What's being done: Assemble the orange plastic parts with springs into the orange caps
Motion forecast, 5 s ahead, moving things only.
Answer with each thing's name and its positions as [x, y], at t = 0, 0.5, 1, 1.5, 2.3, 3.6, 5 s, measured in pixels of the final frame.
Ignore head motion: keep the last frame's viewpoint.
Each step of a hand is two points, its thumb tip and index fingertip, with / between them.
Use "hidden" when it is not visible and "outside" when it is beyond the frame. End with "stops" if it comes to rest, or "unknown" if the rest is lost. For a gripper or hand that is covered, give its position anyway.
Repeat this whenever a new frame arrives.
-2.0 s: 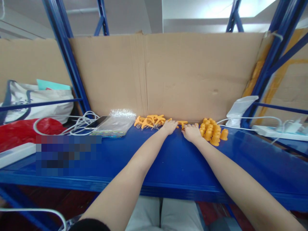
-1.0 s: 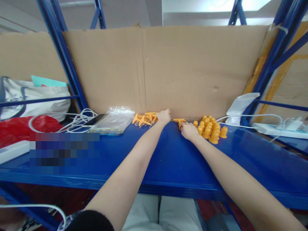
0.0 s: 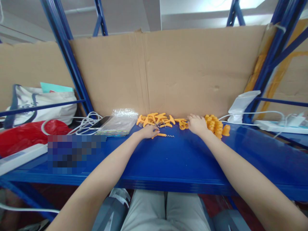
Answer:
orange T-handle corkscrew part: [161, 135] [162, 134] [162, 129] [162, 128] [162, 129] [164, 127] [164, 126]
orange bell-shaped cap: [198, 128] [198, 133] [189, 134] [180, 131] [179, 128] [176, 127] [176, 126]
left hand: [159, 132]/[159, 132] [161, 135]/[158, 135] [161, 130]/[158, 129] [162, 130]/[159, 129] [162, 130]/[159, 129] [162, 129]/[162, 125] [163, 128]/[162, 124]
right hand: [190, 121]/[188, 118] [193, 125]/[194, 124] [182, 130]/[181, 126] [178, 135]/[179, 134] [182, 129]/[180, 126] [177, 121]/[177, 125] [176, 118]/[179, 130]

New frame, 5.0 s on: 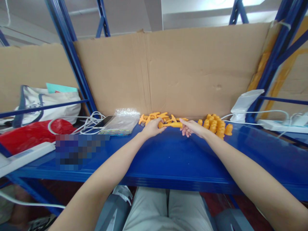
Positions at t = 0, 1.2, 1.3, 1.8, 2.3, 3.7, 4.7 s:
orange T-handle corkscrew part: [166, 125] [166, 125] [166, 125] [175, 118] [182, 118] stops
orange bell-shaped cap: [178, 125] [177, 125] [177, 125] [184, 118] [189, 120] [191, 125] hidden
left hand: [165, 127]/[163, 123] [165, 127]/[162, 123] [165, 126]/[162, 123] [164, 126]/[163, 115] [164, 130]/[165, 122] [164, 130]/[166, 124] [169, 125]/[173, 124]
right hand: [178, 118]/[181, 130] [178, 120]/[180, 128] [178, 120]/[180, 127] [185, 115]/[187, 115] [188, 122]/[186, 118] [197, 124]/[195, 122] [190, 131]/[188, 125]

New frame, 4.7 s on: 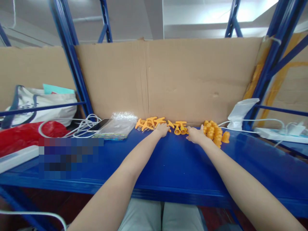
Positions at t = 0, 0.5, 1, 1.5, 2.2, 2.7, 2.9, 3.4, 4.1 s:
orange T-handle corkscrew part: hidden [163, 121] [163, 122] [163, 122] [169, 116] [163, 134] [165, 137] [162, 138] [162, 135]
left hand: [167, 130]/[170, 129] [166, 129]/[168, 129] [165, 133]/[168, 132] [165, 131]/[168, 131] [169, 126]/[171, 121] [162, 140]/[168, 137] [164, 137]/[166, 137] [163, 139]/[161, 135] [157, 137]/[159, 134]
right hand: [187, 137]/[186, 131] [182, 138]/[182, 132] [182, 138]/[182, 132] [181, 138]/[181, 132] [180, 139]/[180, 132] [180, 138]/[179, 132] [179, 139]/[178, 131] [178, 138]/[180, 140] [181, 136]/[179, 133]

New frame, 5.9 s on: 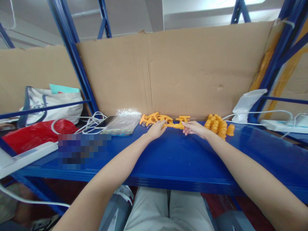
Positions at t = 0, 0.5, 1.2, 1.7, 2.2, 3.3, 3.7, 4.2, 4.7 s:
left hand: [166, 127]/[167, 124] [166, 127]/[167, 125] [167, 126]/[166, 125] [168, 126]/[166, 124] [168, 127]/[166, 124] [172, 127]/[169, 125] [173, 127]/[169, 126] stops

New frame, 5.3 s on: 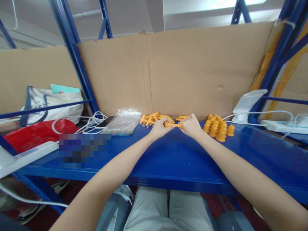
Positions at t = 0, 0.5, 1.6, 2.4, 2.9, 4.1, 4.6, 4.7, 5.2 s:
orange T-handle corkscrew part: [170, 125] [172, 125] [172, 126] [167, 121] [186, 117] stops
orange bell-shaped cap: [180, 126] [182, 127] [182, 127] [179, 120] [192, 119] hidden hidden hidden hidden
left hand: [174, 126]/[171, 125] [175, 127]/[173, 124] [175, 127]/[172, 124] [170, 122]/[167, 120] [166, 127]/[168, 122] [169, 131]/[172, 129] [170, 132]/[172, 131] [170, 131]/[173, 131] [167, 130]/[169, 126]
right hand: [180, 125]/[181, 124] [180, 127]/[182, 128] [180, 128]/[181, 129] [180, 125]/[178, 118] [187, 120]/[190, 118] [185, 123]/[189, 121] [184, 127]/[182, 123] [183, 127]/[182, 124] [185, 127]/[186, 120]

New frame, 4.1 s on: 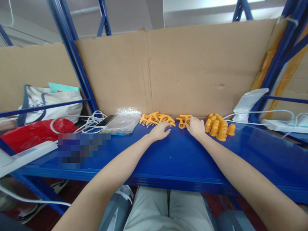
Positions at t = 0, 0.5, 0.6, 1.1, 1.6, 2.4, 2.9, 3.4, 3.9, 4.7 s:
orange bell-shaped cap: [207, 128] [207, 128] [207, 128] [207, 128] [205, 129] [193, 133] [178, 130] [182, 126] stops
left hand: [169, 130]/[172, 128] [170, 131]/[173, 130] [170, 131]/[173, 130] [167, 129]/[169, 126] [164, 129]/[165, 128] [162, 118]/[164, 118] [166, 120]/[163, 126] [167, 128]/[164, 131] [159, 129]/[164, 127] [162, 127]/[165, 127]
right hand: [186, 122]/[190, 121] [184, 126]/[182, 122] [183, 126]/[182, 123] [185, 127]/[186, 120] [206, 124]/[204, 123] [189, 131]/[190, 132] [175, 135]/[179, 137] [183, 130]/[182, 128] [184, 129]/[184, 124] [185, 129]/[184, 124]

